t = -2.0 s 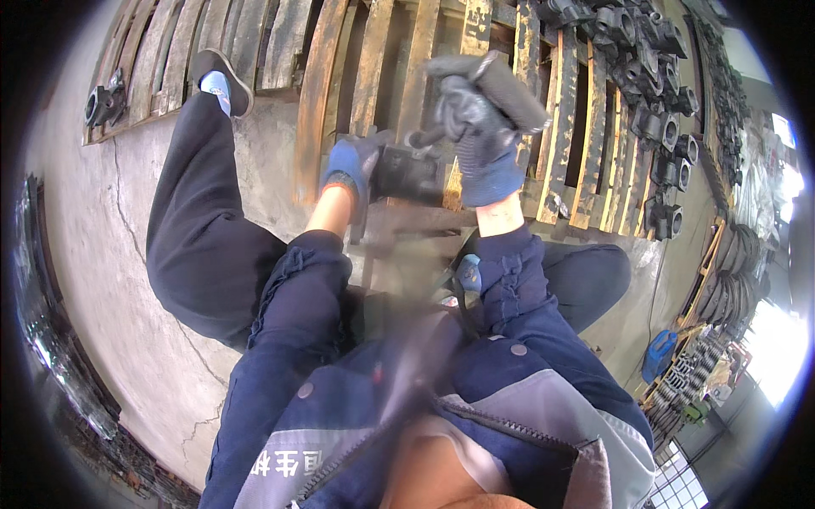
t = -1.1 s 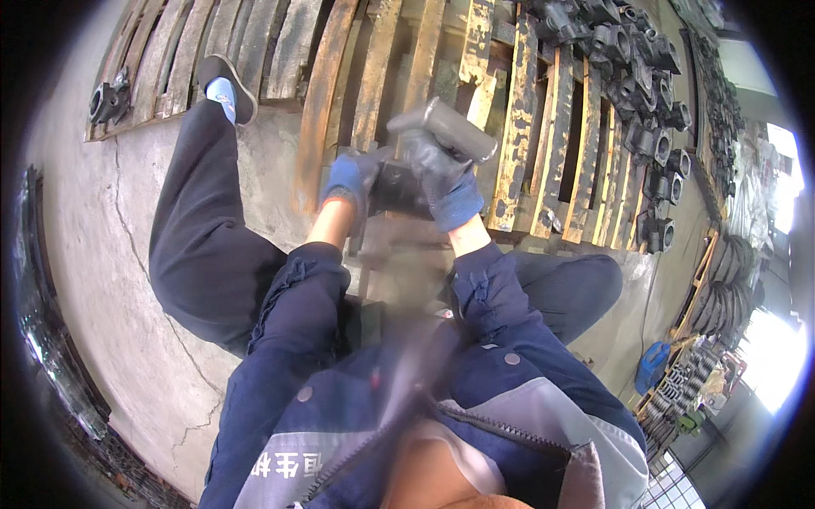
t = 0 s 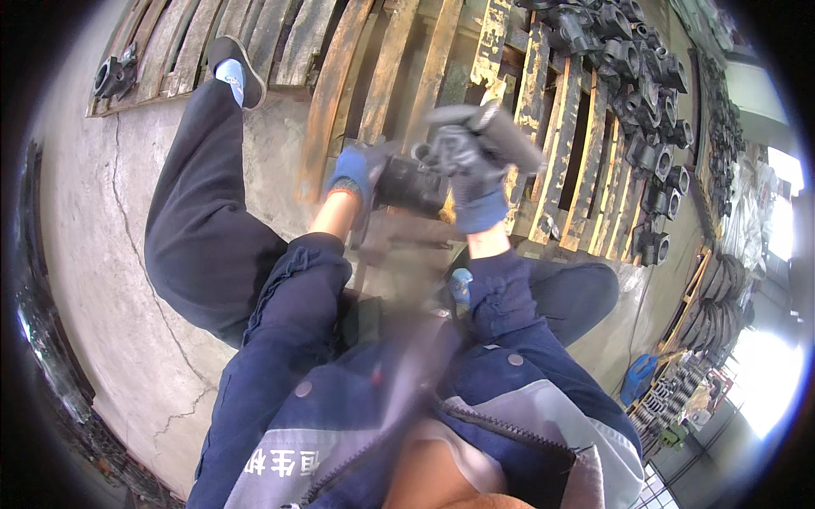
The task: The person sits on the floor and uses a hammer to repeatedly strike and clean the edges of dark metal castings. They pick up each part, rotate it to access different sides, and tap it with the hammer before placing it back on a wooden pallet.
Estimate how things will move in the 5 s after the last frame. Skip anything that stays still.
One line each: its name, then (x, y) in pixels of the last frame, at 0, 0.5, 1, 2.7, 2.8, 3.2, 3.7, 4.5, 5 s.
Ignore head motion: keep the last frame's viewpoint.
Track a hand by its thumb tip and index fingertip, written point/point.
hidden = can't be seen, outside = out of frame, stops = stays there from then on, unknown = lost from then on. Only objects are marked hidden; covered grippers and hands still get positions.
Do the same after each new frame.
hammer with cylindrical metal head: (502, 137) (459, 137) (490, 137) hidden hidden hidden hidden (546, 119) (503, 120)
right hand: (435, 134)/(433, 119) (410, 144)/(412, 131) (425, 137)/(418, 134) (445, 187)/(445, 175) (445, 187)/(446, 174) (436, 191)/(442, 174) (441, 185)/(446, 173) (510, 108)/(489, 96) (427, 142)/(427, 125)

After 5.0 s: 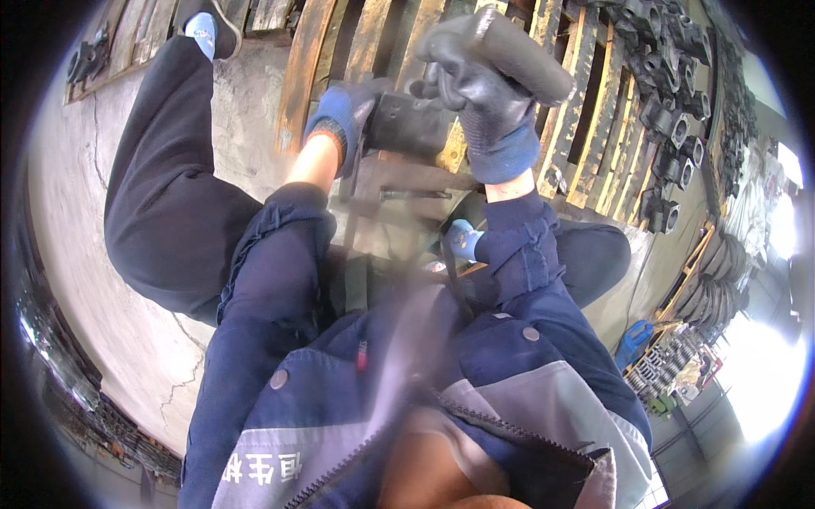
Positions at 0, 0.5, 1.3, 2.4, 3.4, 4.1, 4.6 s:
hammer with cylindrical metal head: (514, 59) (466, 53) (515, 66) hidden hidden hidden hidden
dark metal flanged casting: (405, 126) (402, 120) (403, 129) (395, 155) outside outside outside
left hand: (384, 92)/(384, 96) (375, 102)/(373, 100) (380, 99)/(381, 94) (376, 118)/(372, 117) (330, 38)/(326, 35) (405, 68)/(404, 68) (384, 104)/(384, 99)
right hand: (422, 79)/(423, 61) (432, 74)/(442, 66) (424, 66)/(426, 50) (410, 167)/(421, 158) outside (588, 8)/(594, 13) (609, 1)/outside

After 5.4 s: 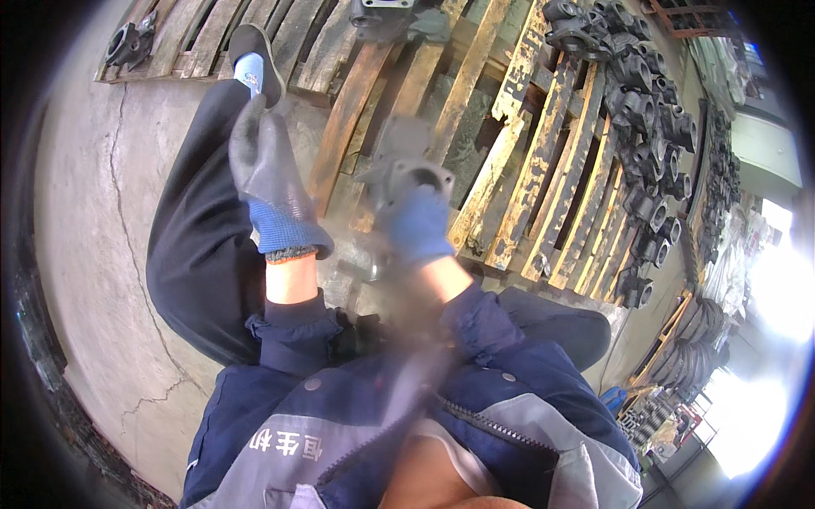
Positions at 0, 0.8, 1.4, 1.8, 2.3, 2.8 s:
dark metal flanged casting: (407, 176) (403, 184) (435, 189) (467, 266) (454, 251) (448, 255)
left hand: (273, 122)/(267, 106) (374, 169)/(352, 173) (380, 147)/(382, 160) (410, 195)/(402, 200) (404, 214)/(401, 211) (392, 201)/(406, 209)
right hand: (384, 185)/(402, 196) (439, 212)/(439, 194) (466, 190)/(461, 194) (495, 220)/(491, 218) (505, 229)/(488, 215) (488, 233)/(485, 218)

